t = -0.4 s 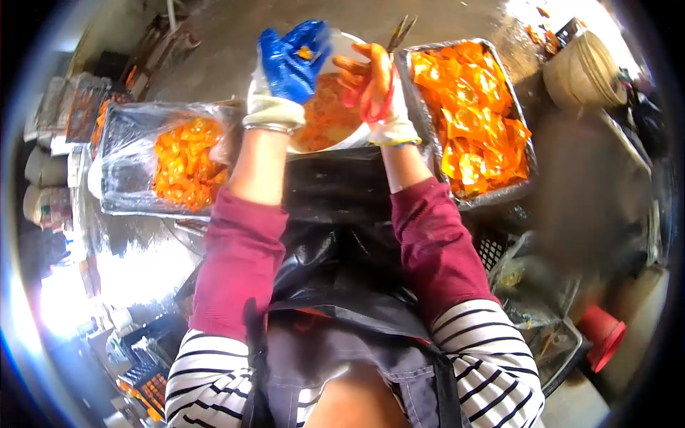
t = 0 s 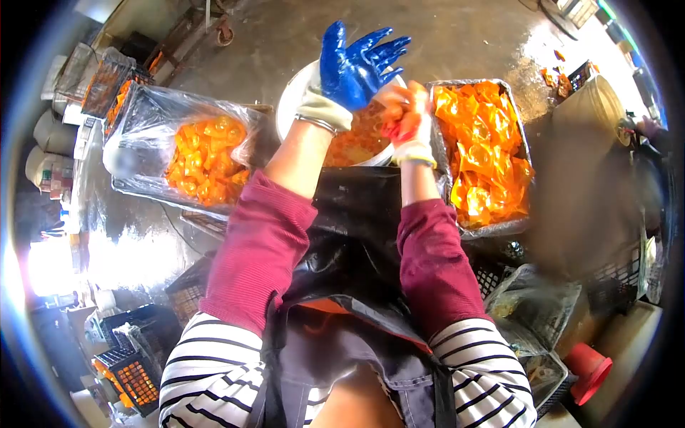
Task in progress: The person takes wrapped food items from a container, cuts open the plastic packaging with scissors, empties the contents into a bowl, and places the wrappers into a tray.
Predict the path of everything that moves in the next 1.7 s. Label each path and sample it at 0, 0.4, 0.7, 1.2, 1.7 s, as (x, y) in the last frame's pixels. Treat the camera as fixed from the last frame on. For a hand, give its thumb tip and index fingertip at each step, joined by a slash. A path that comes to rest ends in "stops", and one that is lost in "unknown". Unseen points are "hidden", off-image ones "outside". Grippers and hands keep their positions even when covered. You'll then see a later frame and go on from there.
red-handled scissors: (407, 118) (362, 128) (335, 136) (333, 137) (341, 143)
orange plastic-wrapped food packet: hidden hidden (175, 174) (175, 169) (159, 186)
left hand: (342, 27)/(391, 31) (184, 169)/(188, 163) (198, 172)/(184, 165) (184, 163)/(185, 161) (156, 185)/(154, 179)
right hand: (417, 86)/(396, 89) (384, 93)/(374, 100) (346, 91)/(340, 99) (344, 100)/(339, 106) (339, 118)/(335, 125)

